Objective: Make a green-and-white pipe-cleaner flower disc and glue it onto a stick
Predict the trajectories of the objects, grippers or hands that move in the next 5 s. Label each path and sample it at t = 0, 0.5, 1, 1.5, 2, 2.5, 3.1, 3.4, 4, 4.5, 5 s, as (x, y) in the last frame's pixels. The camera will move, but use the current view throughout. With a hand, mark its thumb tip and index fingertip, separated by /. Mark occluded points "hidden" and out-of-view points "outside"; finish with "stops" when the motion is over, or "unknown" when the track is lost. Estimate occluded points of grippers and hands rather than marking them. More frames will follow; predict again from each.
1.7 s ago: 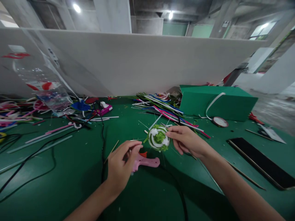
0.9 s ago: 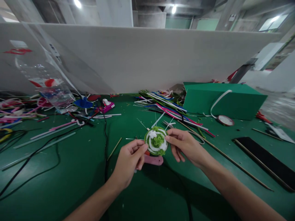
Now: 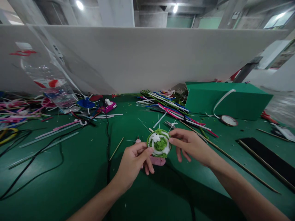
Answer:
green-and-white pipe-cleaner disc: (159, 144) (161, 147) (161, 146) (160, 145) (160, 145) (166, 151) (168, 156) stops
left hand: (154, 148)/(154, 154) (158, 155)/(159, 163) (156, 151)/(156, 158) (155, 149)/(155, 157) (155, 149)/(155, 157) (160, 158)/(162, 168) (161, 161)/(155, 175) (162, 162)/(155, 177) (161, 161)/(155, 175) (161, 160)/(154, 173) (162, 161)/(155, 175)
right hand: (169, 140)/(171, 142) (167, 143)/(168, 145) (193, 123)/(194, 124) (222, 111)/(219, 107) (190, 121)/(186, 111) (175, 133)/(168, 132) (174, 140)/(173, 143) (175, 142)/(175, 145) (176, 142)/(175, 145) (178, 138)/(177, 141) (181, 146)/(171, 143)

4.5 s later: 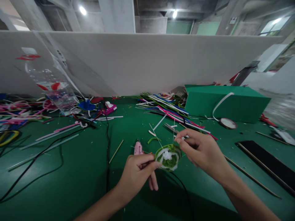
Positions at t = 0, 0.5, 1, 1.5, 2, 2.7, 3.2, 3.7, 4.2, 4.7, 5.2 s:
green-and-white pipe-cleaner disc: (168, 158) (168, 159) (169, 159) (168, 159) (169, 159) (158, 144) (158, 146) (164, 152) (157, 143) (159, 145) (155, 142)
left hand: (160, 163)/(153, 175) (161, 164)/(154, 178) (160, 163)/(156, 177) (161, 163)/(156, 177) (161, 164)/(155, 177) (152, 149)/(151, 157) (152, 149)/(152, 156) (158, 157)/(156, 167) (151, 147)/(151, 153) (155, 151)/(157, 155) (150, 147)/(151, 153)
right hand: (177, 141)/(176, 144) (180, 149)/(170, 146) (181, 144)/(170, 133) (179, 147)/(172, 146) (187, 137)/(181, 135) (175, 136)/(181, 143) (180, 131)/(177, 134) (177, 138)/(172, 139) (179, 133)/(177, 125) (167, 144)/(170, 146) (165, 154)/(161, 130)

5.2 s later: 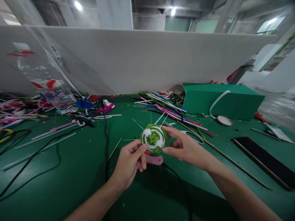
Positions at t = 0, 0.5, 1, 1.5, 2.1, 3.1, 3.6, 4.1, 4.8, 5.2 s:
green-and-white pipe-cleaner disc: (153, 139) (155, 141) (155, 141) (142, 129) (137, 125) (141, 128) (144, 131) stops
short wooden stick: hidden hidden hidden (198, 155) (198, 155) (192, 149) (181, 138) (159, 144) (153, 150) (153, 149)
long wooden stick: (220, 152) (220, 152) (220, 152) (220, 152) (219, 149) (212, 142) stops
left hand: (148, 144)/(149, 150) (150, 146)/(150, 152) (151, 146)/(150, 153) (139, 137)/(136, 143) (136, 136)/(132, 138) (138, 137)/(135, 141) (141, 139)/(138, 145) (142, 140)/(141, 143) (142, 140)/(139, 143) (141, 140)/(138, 142)
right hand: (163, 150)/(159, 127) (162, 152)/(157, 132) (162, 151)/(157, 133) (184, 122)/(180, 115) (185, 124)/(181, 121) (188, 142)/(189, 142) (183, 138)/(184, 140) (166, 145)/(163, 144) (159, 151)/(156, 153) (162, 148)/(158, 150)

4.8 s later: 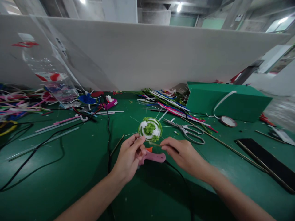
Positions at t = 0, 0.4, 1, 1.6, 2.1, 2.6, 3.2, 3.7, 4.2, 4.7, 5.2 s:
green-and-white pipe-cleaner disc: (150, 130) (149, 128) (148, 127) (149, 128) (150, 129) (151, 129) (152, 129) (159, 135) stops
short wooden stick: (159, 145) (160, 144) (161, 144) (161, 143) (163, 160) (163, 144) (186, 128) (173, 144) (172, 143) (170, 146) (170, 146)
left hand: (146, 136)/(143, 139) (146, 136)/(143, 138) (145, 135)/(142, 138) (146, 137)/(144, 137) (146, 137)/(144, 138) (148, 138)/(145, 139) (147, 136)/(145, 138) (154, 141)/(152, 143) (156, 146)/(155, 141) (158, 151)/(155, 143) (158, 149)/(158, 141)
right hand: (164, 148)/(160, 150) (166, 145)/(163, 147) (167, 145)/(164, 150) (166, 147)/(162, 147) (169, 158)/(167, 165) (168, 147)/(164, 148) (182, 138)/(183, 138) (163, 150)/(166, 152) (161, 147)/(166, 152) (159, 149)/(160, 152) (160, 148)/(159, 149)

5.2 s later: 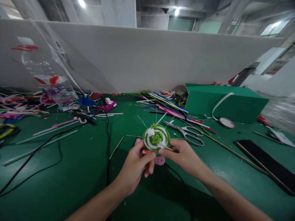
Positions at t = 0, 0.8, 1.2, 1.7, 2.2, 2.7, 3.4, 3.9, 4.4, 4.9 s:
green-and-white pipe-cleaner disc: (156, 139) (155, 141) (155, 141) (156, 140) (157, 139) (157, 139) (157, 138) (161, 141) (160, 141) (161, 145)
short wooden stick: (169, 149) (168, 151) (168, 152) (168, 151) (171, 148) (171, 148) (179, 137) (182, 138) (180, 138) (178, 137)
left hand: (157, 152)/(157, 144) (157, 156)/(155, 151) (152, 149)/(153, 149) (153, 147)/(154, 150) (154, 146)/(158, 144) (155, 147)/(158, 145) (154, 145)/(155, 155) (154, 146)/(155, 153) (150, 142)/(151, 150) (151, 144)/(150, 152)
right hand: (159, 151)/(158, 152) (158, 153)/(159, 154) (161, 155)/(160, 156) (160, 154)/(160, 155) (161, 153)/(163, 153) (161, 153)/(165, 154) (169, 140)/(173, 147) (172, 142)/(182, 150) (171, 142)/(178, 147) (170, 143)/(183, 151)

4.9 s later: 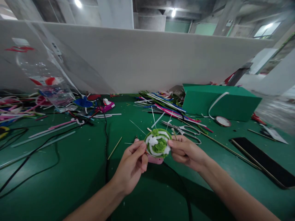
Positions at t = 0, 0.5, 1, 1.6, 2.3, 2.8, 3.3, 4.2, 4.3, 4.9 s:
green-and-white pipe-cleaner disc: (158, 144) (158, 141) (158, 142) (179, 123) (183, 127) (177, 130) (165, 158) (158, 153) (160, 156) (165, 163)
pink hot glue gun: (153, 160) (153, 160) (153, 160) (153, 160) (132, 145) (128, 127) stops
short wooden stick: (175, 136) (173, 132) (174, 133) (196, 127) (197, 132) (191, 134) (182, 165) (200, 135) (188, 141) (180, 155)
left hand: (149, 143)/(148, 151) (148, 143)/(147, 149) (148, 142)/(146, 146) (137, 132)/(140, 132) (138, 153)/(144, 150) (139, 145)/(148, 139) (158, 167)/(162, 155) (157, 157)/(159, 160) (159, 159)/(160, 162) (163, 168)/(167, 169)
right hand: (168, 142)/(180, 149) (167, 138)/(178, 144) (167, 139)/(179, 145) (183, 128)/(180, 126) (188, 131)/(187, 133) (181, 134)/(183, 138) (178, 159)/(166, 162) (187, 135)/(179, 135) (178, 143)/(173, 146) (172, 161)/(176, 168)

